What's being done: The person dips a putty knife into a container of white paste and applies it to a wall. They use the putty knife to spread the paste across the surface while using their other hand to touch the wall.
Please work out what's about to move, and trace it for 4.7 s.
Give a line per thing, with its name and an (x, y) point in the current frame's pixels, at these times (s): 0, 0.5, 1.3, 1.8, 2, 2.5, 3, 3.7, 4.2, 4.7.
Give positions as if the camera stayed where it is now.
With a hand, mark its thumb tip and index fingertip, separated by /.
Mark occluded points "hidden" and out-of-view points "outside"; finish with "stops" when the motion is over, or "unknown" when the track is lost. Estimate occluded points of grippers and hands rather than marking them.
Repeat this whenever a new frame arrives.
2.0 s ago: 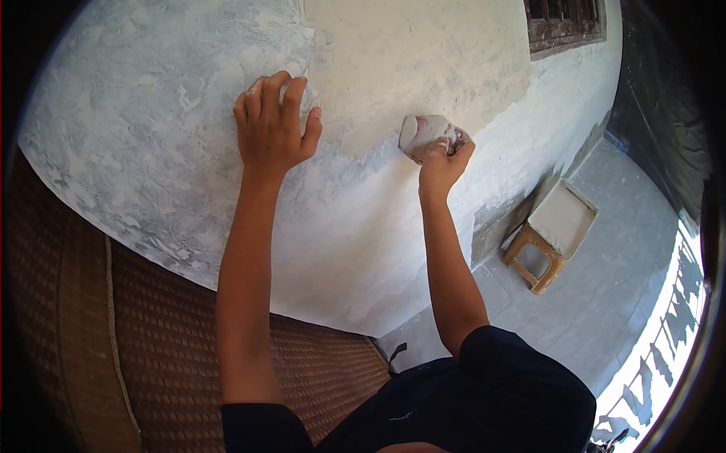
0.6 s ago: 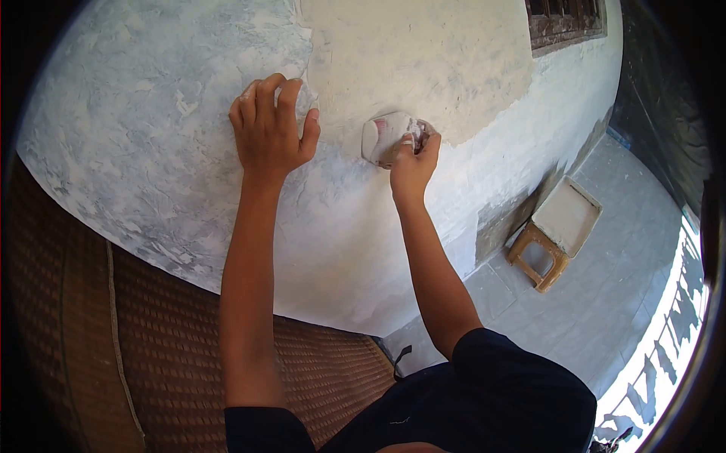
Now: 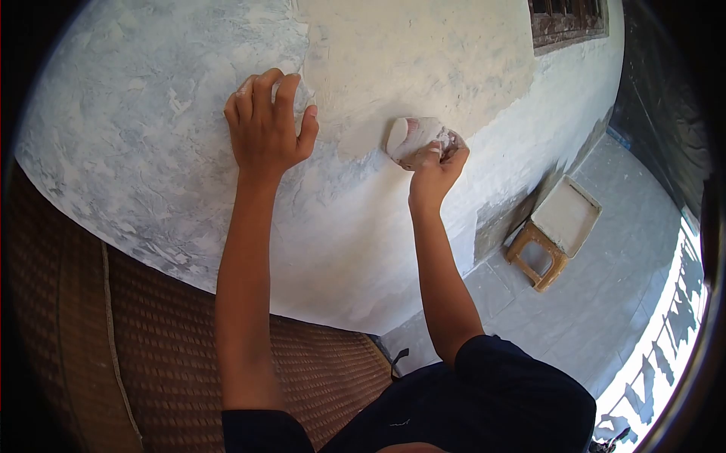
paste-covered plastic putty scraper: (417, 139) (373, 150) (401, 140) (420, 157) (407, 154) (391, 150) (433, 150) (402, 136) (422, 153) (439, 164)
right hand: (433, 143)/(442, 134) (393, 147)/(401, 137) (424, 148)/(432, 141) (434, 163)/(439, 161) (427, 161)/(435, 155) (410, 149)/(417, 141) (446, 154)/(455, 149) (425, 144)/(431, 140) (434, 162)/(438, 162) (448, 168)/(452, 169)

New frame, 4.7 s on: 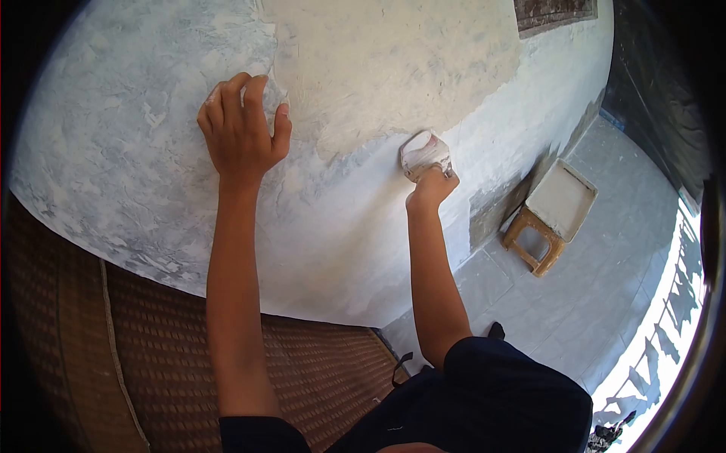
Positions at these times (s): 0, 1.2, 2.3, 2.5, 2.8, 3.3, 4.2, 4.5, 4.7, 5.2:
paste-covered plastic putty scraper: (424, 154) (441, 155) (461, 143) (444, 130) (468, 152) (531, 183) (562, 212) (564, 210) (562, 206) (552, 204)
left hand: (281, 104)/(264, 77) (282, 103)/(266, 77) (284, 106)/(270, 78) (282, 106)/(267, 78) (353, 125)/(345, 99) (506, 192)/(511, 176) (522, 216)/(528, 204) (521, 220)/(526, 209) (527, 221)/(528, 209) (538, 223)/(535, 212)
right hand: (434, 158)/(439, 158) (448, 160)/(452, 161) (466, 149)/(471, 150) (461, 145)/(467, 144) (478, 162)/(486, 160) (542, 188)/(544, 185) (570, 216)/(573, 213) (572, 212)/(574, 210) (570, 206)/(571, 203) (559, 205)/(557, 199)

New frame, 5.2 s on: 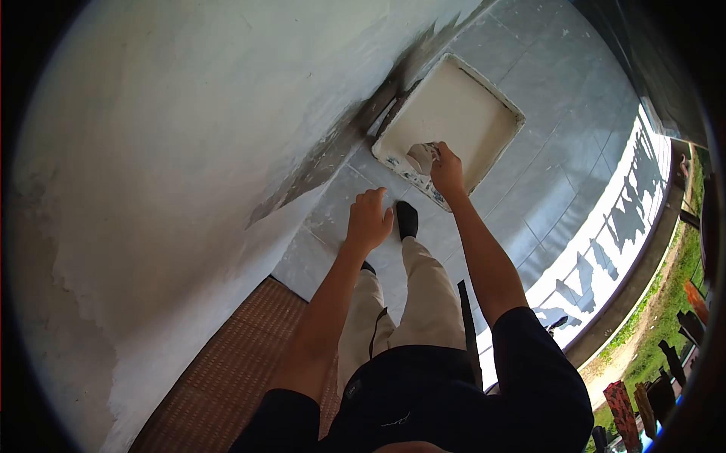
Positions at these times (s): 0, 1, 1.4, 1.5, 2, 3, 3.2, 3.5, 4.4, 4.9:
paste-covered plastic putty scraper: (423, 157) (412, 152) (405, 154) (405, 154) (404, 156) (441, 164) (443, 169) (431, 170) (440, 179) (434, 178)
left hand: (388, 210)/(383, 190) (391, 180)/(381, 164) (383, 172)/(384, 163) (381, 172)/(384, 163) (376, 173)/(380, 165) (389, 181)/(394, 177) (397, 180)/(400, 178) (394, 177)/(399, 178) (394, 188)/(397, 185) (392, 187)/(395, 185)
right hand: (438, 158)/(436, 145) (427, 152)/(421, 139) (418, 152)/(412, 140) (418, 150)/(412, 138) (416, 145)/(413, 137) (454, 162)/(454, 154) (456, 168)/(455, 160) (445, 166)/(443, 156) stops

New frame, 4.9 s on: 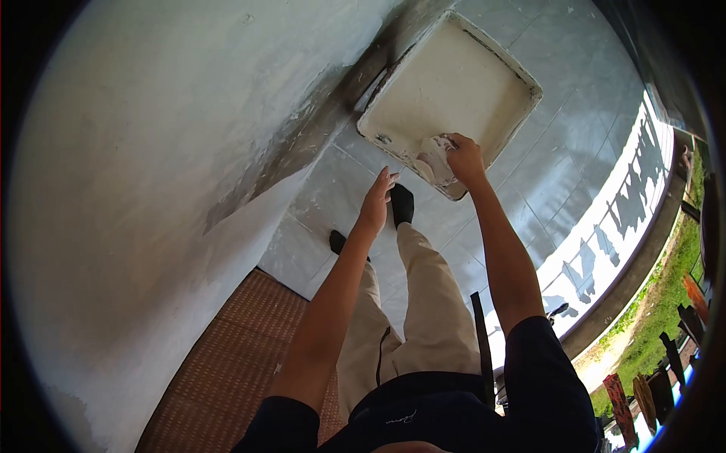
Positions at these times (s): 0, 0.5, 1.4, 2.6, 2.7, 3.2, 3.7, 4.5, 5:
paste-covered plastic putty scraper: (434, 159) (384, 158) (175, 355) (129, 452) (125, 449) (101, 423) (126, 439) hidden (89, 434)
left hand: (383, 171)/(387, 167) (325, 187)/(337, 177) (154, 351)/(159, 306) outside unknown
right hand: (452, 150)/(446, 135) (401, 152)/(398, 140) (195, 367)/(173, 348) (146, 449)/outside (144, 445)/outside (113, 420)/(114, 428) (144, 437)/(140, 444) unknown

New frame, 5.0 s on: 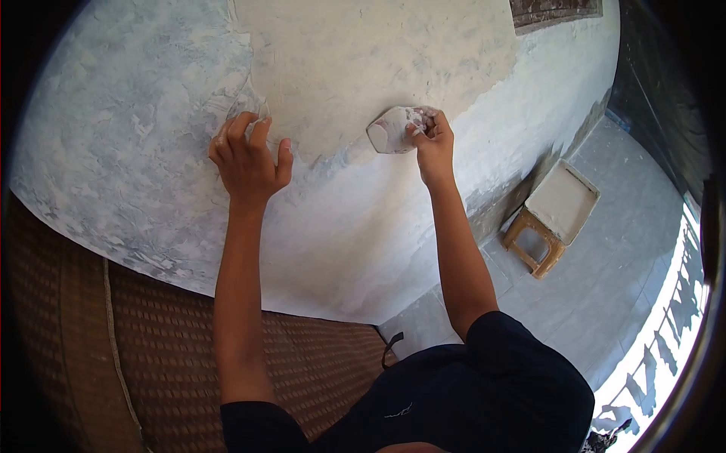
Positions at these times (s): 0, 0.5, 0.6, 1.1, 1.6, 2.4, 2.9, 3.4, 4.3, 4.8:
paste-covered plastic putty scraper: (396, 129) (404, 131) (375, 142) (422, 134) (380, 144) (420, 138) (379, 153) (415, 142) (446, 157) (468, 190)
left hand: (283, 138)/(268, 119) (284, 136)/(268, 117) (284, 137)/(269, 118) (284, 136)/(268, 118) (286, 137)/(267, 116) (286, 138)/(268, 117) (287, 138)/(270, 118) (287, 138)/(269, 117) (287, 137)/(269, 116) (391, 182)/(388, 163)
right hand: (414, 127)/(420, 113) (415, 128)/(422, 115) (402, 131)/(407, 118) (427, 132)/(433, 123) (404, 136)/(410, 124) (423, 138)/(429, 130) (398, 149)/(405, 138) (430, 143)/(436, 137) (457, 158)/(464, 152) (480, 189)/(485, 182)

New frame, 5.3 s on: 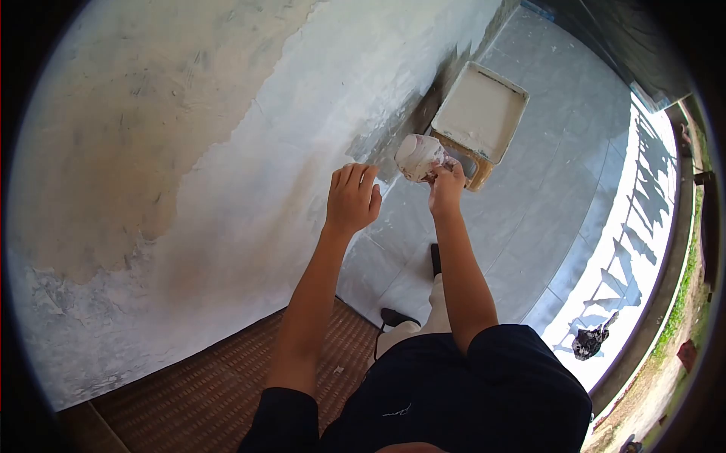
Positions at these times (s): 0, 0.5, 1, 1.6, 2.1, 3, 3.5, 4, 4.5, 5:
paste-covered plastic putty scraper: (420, 157) (474, 167) (481, 176) (480, 164) (480, 160) (501, 149) (479, 125) (480, 127) (477, 136) (478, 143)
left hand: (375, 187)/(376, 170) (438, 184)/(442, 169) (450, 183)/(450, 170) (455, 153)/(450, 154) (461, 143)/(463, 148) (455, 144)/(457, 150) (453, 137)/(458, 143) stops
right hand: (434, 161)/(439, 156) (478, 178)/(483, 174) (483, 187)/(488, 183) (481, 172)/(485, 169) (480, 169)/(483, 166) (511, 156)/(512, 145) (488, 128)/(483, 118) (489, 128)/(484, 119) (484, 131)/(480, 124) (487, 136)/(479, 126)

